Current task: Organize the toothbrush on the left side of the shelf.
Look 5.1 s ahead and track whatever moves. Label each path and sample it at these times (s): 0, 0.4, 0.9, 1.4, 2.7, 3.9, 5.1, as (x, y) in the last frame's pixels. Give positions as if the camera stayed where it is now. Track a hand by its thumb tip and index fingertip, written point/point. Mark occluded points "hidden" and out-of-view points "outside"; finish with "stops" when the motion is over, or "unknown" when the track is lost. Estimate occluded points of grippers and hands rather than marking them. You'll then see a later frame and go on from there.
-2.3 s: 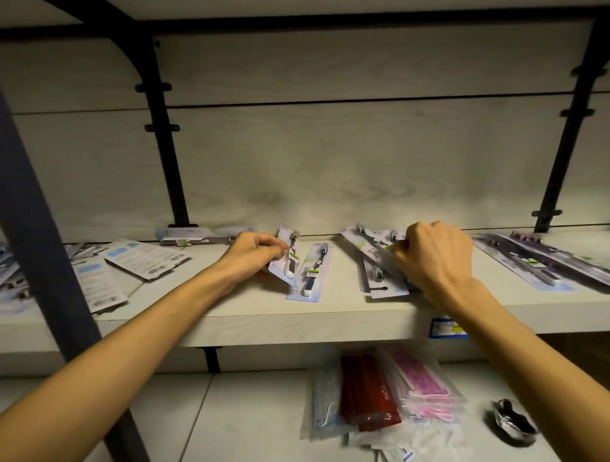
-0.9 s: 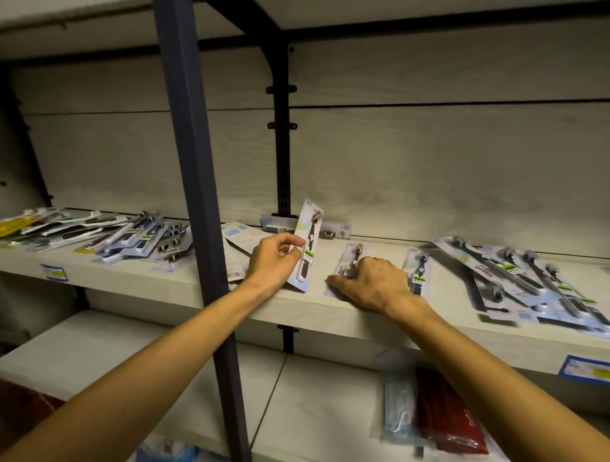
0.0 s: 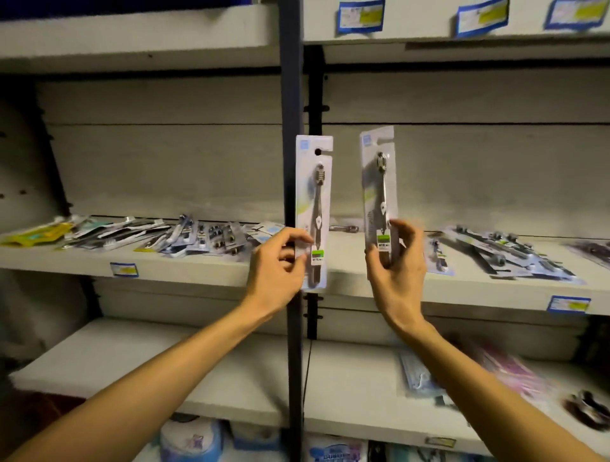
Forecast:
grey toothbrush pack: (315, 211) (193, 247) (191, 223) (214, 228) hidden hidden hidden
grey toothbrush pack: (380, 195) (228, 222) (228, 216) (231, 228) hidden hidden hidden
grey Niepoth toothbrush pack: (341, 227) (341, 227) (341, 227) (341, 227) (341, 227) (325, 223) (359, 216)
dark green toothbrush pack: (267, 231) (267, 231) (267, 231) (267, 231) (267, 231) (295, 230) (346, 245)
left hand: (305, 257)/(312, 239) (190, 270)/(195, 254) (184, 232)/(194, 228) (215, 229)/(219, 229) (284, 289)/(294, 282) (336, 240)/(315, 233) (347, 229)/(318, 227)
right hand: (369, 245)/(389, 222) (234, 268)/(240, 239) (225, 231)/(232, 220) (226, 230)/(236, 240) (336, 269)/(342, 280) (350, 224)/(348, 214) (391, 223)/(390, 222)

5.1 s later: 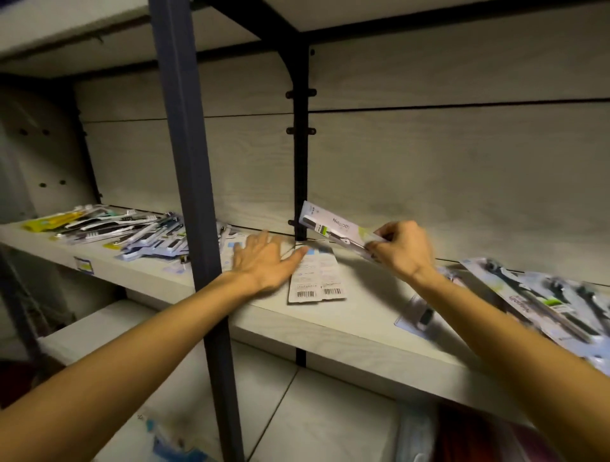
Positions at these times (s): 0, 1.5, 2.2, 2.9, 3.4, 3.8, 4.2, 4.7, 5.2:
grey Niepoth toothbrush pack: (340, 231) (354, 237) (370, 228) (420, 267) (548, 327) outside outside outside outside
purple toothbrush pack: (232, 252) (300, 241) (276, 235) (254, 334) (384, 449) outside outside outside outside
left hand: (305, 249)/(282, 241) (311, 242)/(309, 244) (281, 221)/(304, 226) (329, 290)/(335, 302) (386, 378)/(406, 345) outside/(602, 306) outside outside outside
right hand: (372, 246)/(372, 245) (370, 246)/(373, 248) (373, 242)/(372, 237) (401, 330)/(422, 320) (564, 422)/(577, 411) outside outside outside outside

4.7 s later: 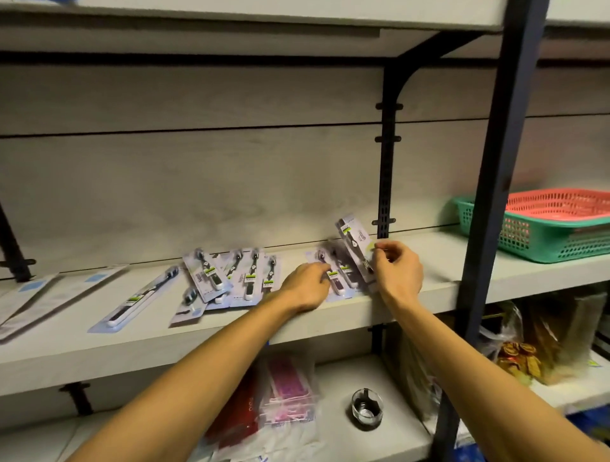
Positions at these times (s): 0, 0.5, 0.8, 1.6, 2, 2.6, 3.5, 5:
grey Niepoth toothbrush pack: (357, 248) (287, 233) (88, 277) outside outside hidden hidden hidden
purple toothbrush pack: (332, 274) (302, 285) (280, 294) hidden hidden hidden hidden hidden
purple toothbrush pack: (62, 300) (62, 300) (62, 300) (62, 300) (62, 300) (62, 300) (62, 300) (68, 279)
left hand: (322, 279)/(327, 270) (228, 283)/(234, 274) (33, 343)/(50, 325) outside outside outside outside outside
right hand: (379, 248)/(375, 244) (300, 246)/(302, 232) (122, 300)/(123, 290) outside outside outside outside/(18, 296) (52, 285)/(66, 269)

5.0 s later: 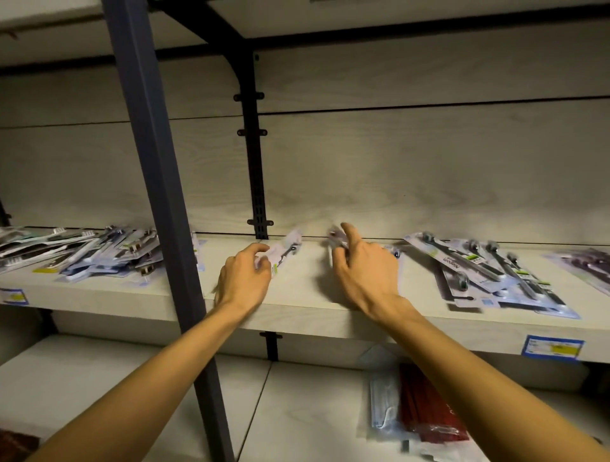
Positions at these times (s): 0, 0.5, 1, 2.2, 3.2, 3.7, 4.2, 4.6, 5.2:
dark toothbrush pack: (395, 259) (395, 259) (395, 259) (395, 259) (381, 269) hidden hidden hidden (360, 263)
dark green toothbrush pack: (282, 252) (283, 256) (371, 242) (496, 244) (426, 259) hidden hidden hidden hidden
purple toothbrush pack: (337, 243) (335, 267) (424, 244) (605, 278) outside stops
bunch of green toothbrush packs: (496, 274) (496, 274) (496, 274) (496, 274) (470, 275) (456, 269) (440, 267) (421, 266) (434, 265)
left hand: (262, 258)/(267, 245) (261, 260)/(274, 252) (356, 262)/(364, 241) (478, 267)/(492, 247) (462, 272)/(448, 252) (412, 258)/(410, 254) (417, 256)/(405, 269) (397, 253)/(380, 260) (504, 248)/(499, 247)
right hand: (341, 247)/(342, 233) (368, 267)/(356, 260) (466, 259)/(455, 253) (599, 292)/(606, 293) (515, 273)/(516, 262) (527, 259)/(515, 264) (487, 253)/(479, 248) (471, 263)/(463, 252) (572, 258)/(566, 248)

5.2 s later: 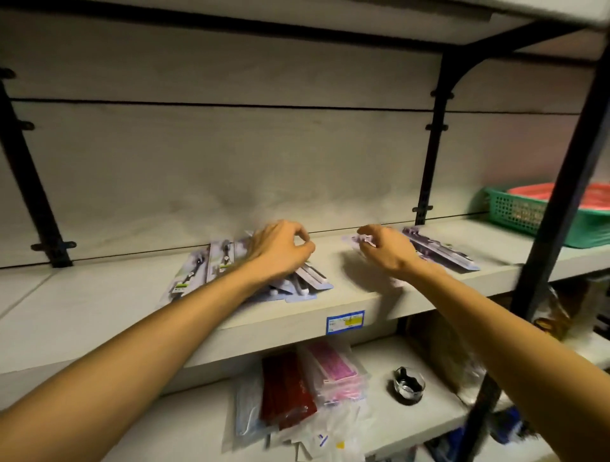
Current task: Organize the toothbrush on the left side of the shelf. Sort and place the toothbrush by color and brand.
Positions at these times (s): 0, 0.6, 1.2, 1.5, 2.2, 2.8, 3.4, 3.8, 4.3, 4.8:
purple toothbrush pack: hidden (387, 260) (363, 266) (364, 266) (349, 270) (350, 263) (341, 267) (337, 270) stops
purple toothbrush pack: (393, 259) (393, 259) (383, 272) (384, 273) (372, 274) (372, 265) stops
purple toothbrush pack: hidden (423, 247) (423, 247) (421, 246) (409, 249) (405, 232) (411, 239) (411, 240) (414, 235) (423, 245)
purple toothbrush pack: hidden hidden (395, 248) (393, 249) (409, 244) (409, 232) (388, 235) (385, 235) (406, 253) (402, 263)
purple toothbrush pack: hidden (445, 248) (434, 247) (434, 248) (454, 239) (454, 239) (454, 239) (447, 237) (455, 234) (453, 239)
purple toothbrush pack: hidden (462, 255) (448, 248) (448, 250) (468, 239) stops
left hand: (310, 242)/(308, 240) (385, 241)/(366, 237) (376, 238)/(363, 233) (383, 239)/(374, 233) (369, 238)/(360, 237) (363, 221)/(357, 223) (370, 222)/(360, 222) (373, 228)/(362, 227) (373, 219)/(365, 219) (387, 233)/(373, 233)
right hand: (360, 242)/(359, 233) (413, 230)/(408, 227) (396, 229)/(392, 223) (393, 231)/(392, 234) (412, 243)/(409, 242) (400, 227)/(400, 232) (404, 229)/(397, 224) (398, 221)/(416, 228) (397, 224)/(391, 219) (399, 230)/(392, 228)

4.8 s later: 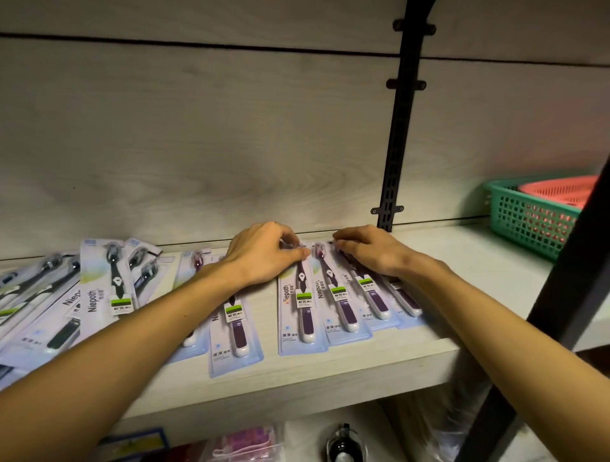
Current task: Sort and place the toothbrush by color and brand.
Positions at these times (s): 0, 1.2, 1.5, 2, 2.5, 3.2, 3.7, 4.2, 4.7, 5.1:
purple toothbrush pack: (191, 310) (191, 310) (194, 325) (230, 315) (247, 321) (267, 283) (269, 283) (270, 296) (271, 310) (271, 310)
purple toothbrush pack: (234, 322) (234, 322) (235, 319) (276, 305) (286, 313) (301, 282) (301, 283) (273, 327) stops
purple toothbrush pack: (303, 300) (323, 299) (311, 299) (310, 298) (309, 300) (322, 301) (330, 303) (302, 324) stops
purple toothbrush pack: (337, 293) (355, 297) (344, 296) (339, 296) (339, 297) (348, 301) (357, 302) (334, 320) stops
purple toothbrush pack: (369, 289) (398, 305) (384, 305) (375, 300) (371, 300) (379, 305) (370, 277) (352, 290) (375, 303) (375, 303)
purple toothbrush pack: (400, 293) (438, 317) (425, 319) (410, 309) (408, 310) (415, 316) (387, 271) (393, 288) (400, 306) (400, 306)
bunch of green toothbrush packs: (57, 305) (57, 305) (57, 305) (57, 305) (57, 305) (57, 305) (57, 305) (57, 305) (55, 316) (29, 317)
green Niepoth toothbrush pack: (108, 286) (108, 286) (108, 286) (108, 286) (108, 286) (108, 286) (108, 286) (108, 286) (108, 291) (170, 275)
left hand: (311, 250)/(296, 247) (254, 240)/(243, 222) (244, 260)/(235, 251) (271, 252)/(259, 256) (300, 256)/(289, 247) (340, 304)/(324, 271) (361, 324)/(327, 275) (274, 292)/(276, 255) (32, 307)/(53, 289) (20, 323)/(55, 280)
right hand: (338, 243)/(332, 238) (327, 244)/(318, 247) (309, 253)/(308, 249) (311, 255)/(305, 249) (306, 251)/(304, 249) (317, 262)/(312, 239) (359, 280)/(349, 264) (350, 273)/(355, 240) (58, 350)/(129, 310) (163, 301)/(186, 283)

